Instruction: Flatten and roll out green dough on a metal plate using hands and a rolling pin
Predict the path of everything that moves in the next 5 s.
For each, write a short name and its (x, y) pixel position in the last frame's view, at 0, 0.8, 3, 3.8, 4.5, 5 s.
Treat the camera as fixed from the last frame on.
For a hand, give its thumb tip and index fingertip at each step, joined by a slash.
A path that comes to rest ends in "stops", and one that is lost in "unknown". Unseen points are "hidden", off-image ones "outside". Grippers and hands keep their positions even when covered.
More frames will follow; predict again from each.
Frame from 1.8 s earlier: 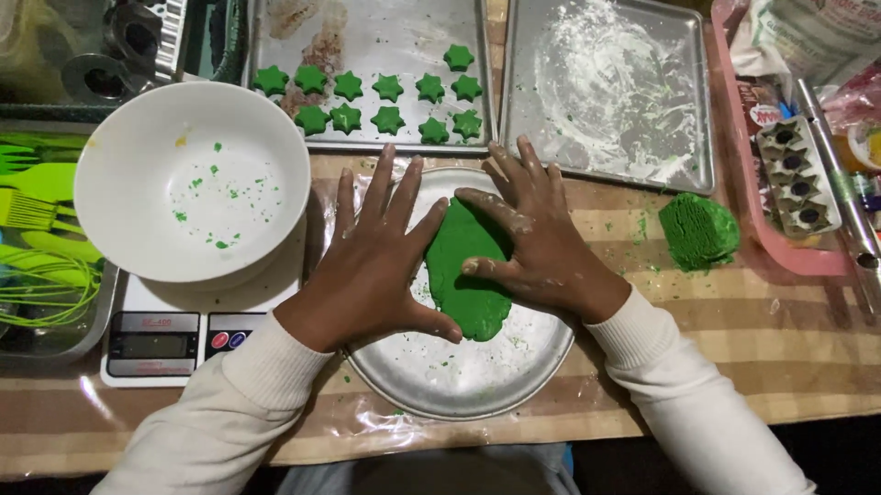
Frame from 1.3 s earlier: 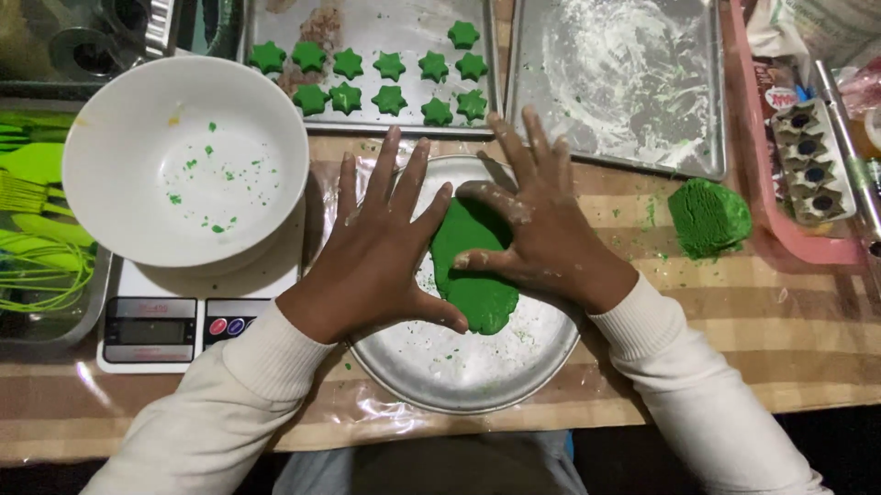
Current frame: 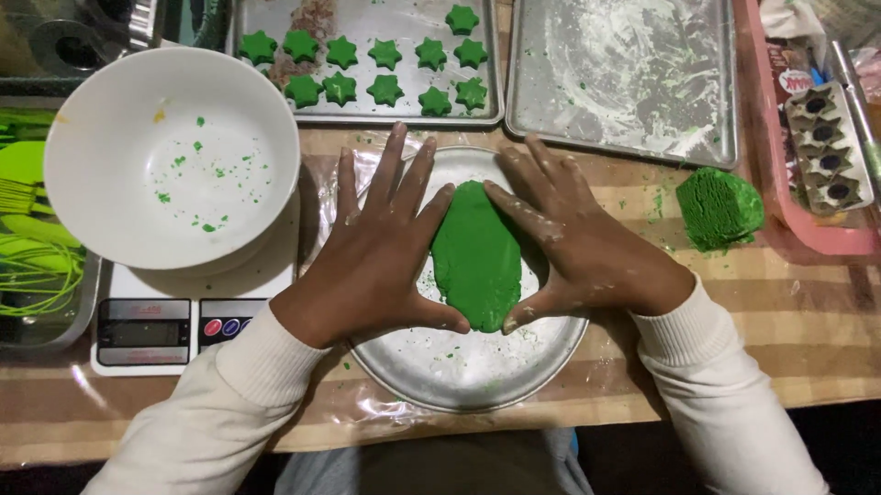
steel rolling pin: (862, 117) (862, 117) hidden (467, 261) (465, 299) (472, 322)
left hand: (468, 341)/(451, 190) (465, 339)/(455, 192) (483, 457)/(454, 371) (485, 334)/(449, 238) (480, 392)/(447, 288) (473, 466)/(450, 337)
right hand: (508, 334)/(482, 179) (510, 324)/(477, 190) outside (502, 326)/(501, 246) (498, 407)/(502, 283) (481, 464)/(509, 334)

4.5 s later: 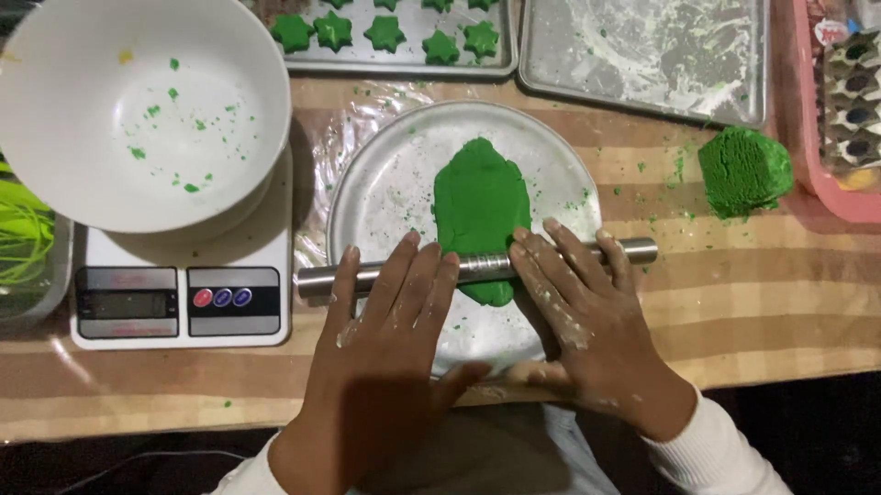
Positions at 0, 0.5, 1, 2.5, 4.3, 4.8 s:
steel rolling pin: (478, 268) (484, 294) (482, 257) (489, 244) hidden hidden
left hand: (487, 366)/(452, 256) (478, 439)/(455, 309) (482, 352)/(459, 217) (499, 354)/(480, 232) unknown
right hand: (506, 381)/(511, 251) (485, 436)/(517, 306) (501, 349)/(513, 219) (520, 254)/(531, 145) (442, 168)/(405, 109) (399, 174)/(360, 105)

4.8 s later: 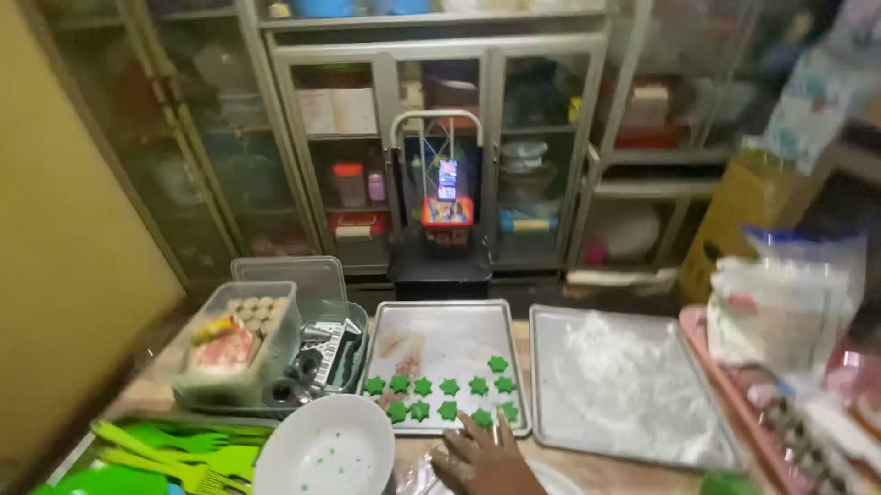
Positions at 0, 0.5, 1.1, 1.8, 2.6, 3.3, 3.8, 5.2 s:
steel rolling pin: hidden (494, 489) outside outside outside outside outside outside
right hand: outside/(425, 450) (582, 451)/(570, 416) (594, 453)/(597, 406) (599, 447)/(593, 400) (599, 449)/(592, 401) (594, 453)/(586, 406) (598, 449)/(589, 403) outside

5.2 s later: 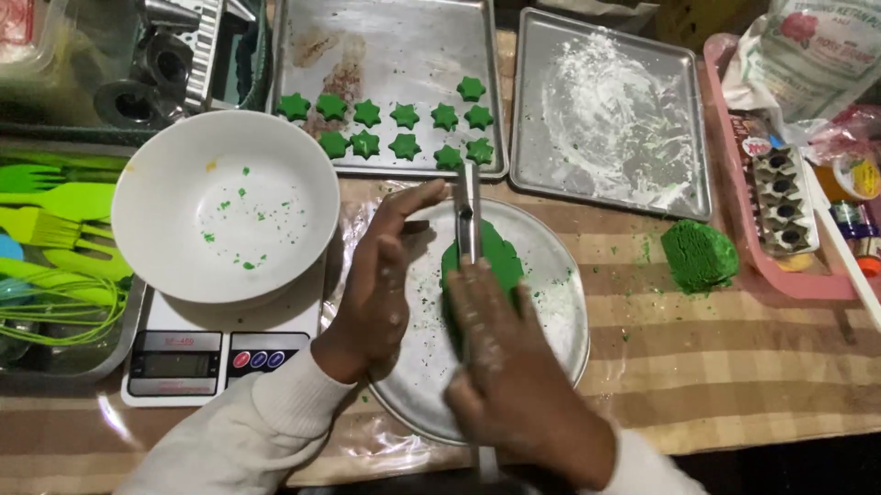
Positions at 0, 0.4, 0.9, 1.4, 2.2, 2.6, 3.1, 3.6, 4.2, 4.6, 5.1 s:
steel rolling pin: (476, 316) (508, 292) (508, 300) (499, 300) (507, 302) (493, 292) (479, 292) (504, 300) (473, 288) (465, 289) (513, 293)
left hand: (387, 241)/(443, 186) (426, 270)/(462, 193) (422, 263)/(450, 192) (405, 258)/(432, 184) (404, 262)/(428, 189) (403, 254)/(415, 187) (399, 213)/(392, 176) (421, 226)/(414, 182) (363, 201)/(376, 166) (342, 199)/(368, 167) (348, 199)/(382, 169)
right hand: (455, 377)/(451, 267) (479, 327)/(486, 249) (440, 237)/(465, 177) (429, 228)/(449, 174) (444, 235)/(454, 180) (437, 216)/(448, 163) (409, 218)/(412, 161) (444, 239)/(435, 190) (398, 235)/(395, 187) (378, 242)/(381, 187) (469, 241)/(460, 192)

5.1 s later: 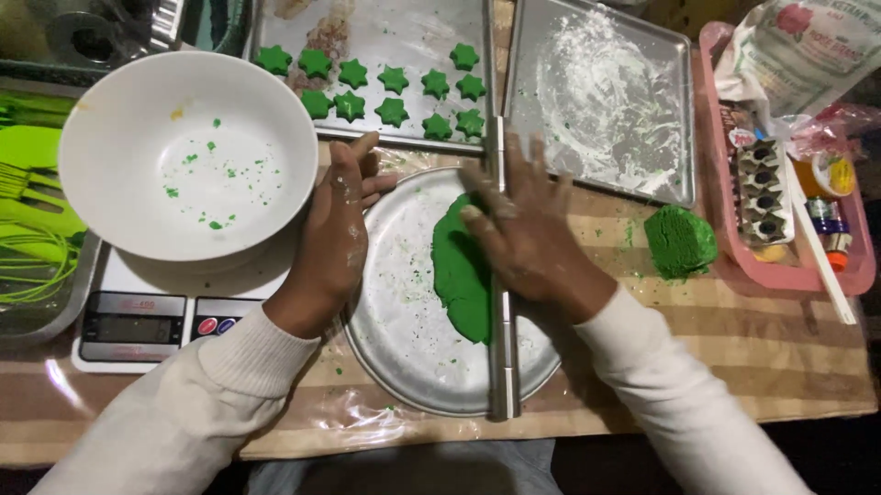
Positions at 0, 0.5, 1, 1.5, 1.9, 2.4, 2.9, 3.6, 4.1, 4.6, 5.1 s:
steel rolling pin: (501, 267) (477, 262) (500, 255) (478, 269) (500, 262) (504, 257) (498, 264) (471, 264) (496, 259) (485, 264) (500, 263)
right hand: (460, 210)/(452, 160) (415, 194)/(413, 144) (457, 199)/(455, 144) (388, 211)/(398, 133) (448, 229)/(439, 164) (461, 250)/(435, 182) (460, 251)/(465, 157) (421, 288)/(404, 196) (462, 253)/(449, 176) (436, 271)/(422, 196) (461, 290)/(463, 203)

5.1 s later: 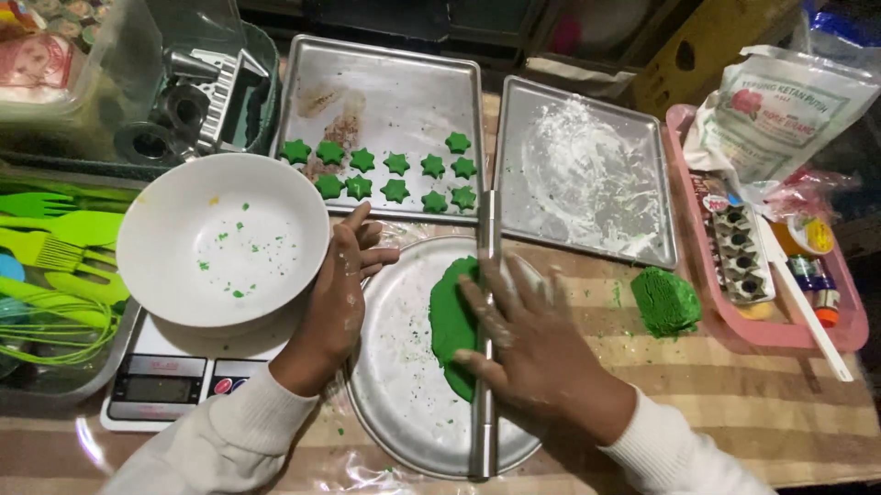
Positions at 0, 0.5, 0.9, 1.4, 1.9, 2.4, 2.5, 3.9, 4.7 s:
steel rolling pin: (487, 330) (470, 331) (512, 335) (464, 325) (524, 334) (506, 285) (489, 271) (464, 308) (467, 300)
left hand: (335, 233)/(366, 202) (339, 238)/(364, 205) (341, 238)/(365, 206) (342, 241)/(368, 209) (512, 494)/(556, 431) (456, 310)/(477, 287) (447, 288)/(453, 271) (461, 322)/(450, 308) (454, 308)/(422, 287)
right hand: (452, 356)/(452, 275) (432, 370)/(427, 283) (488, 344)/(515, 262) (386, 323)/(401, 249) (527, 248)/(521, 224) (553, 286)/(556, 240) (562, 282)/(560, 243) (519, 337)/(517, 302) (521, 330)/(515, 287)

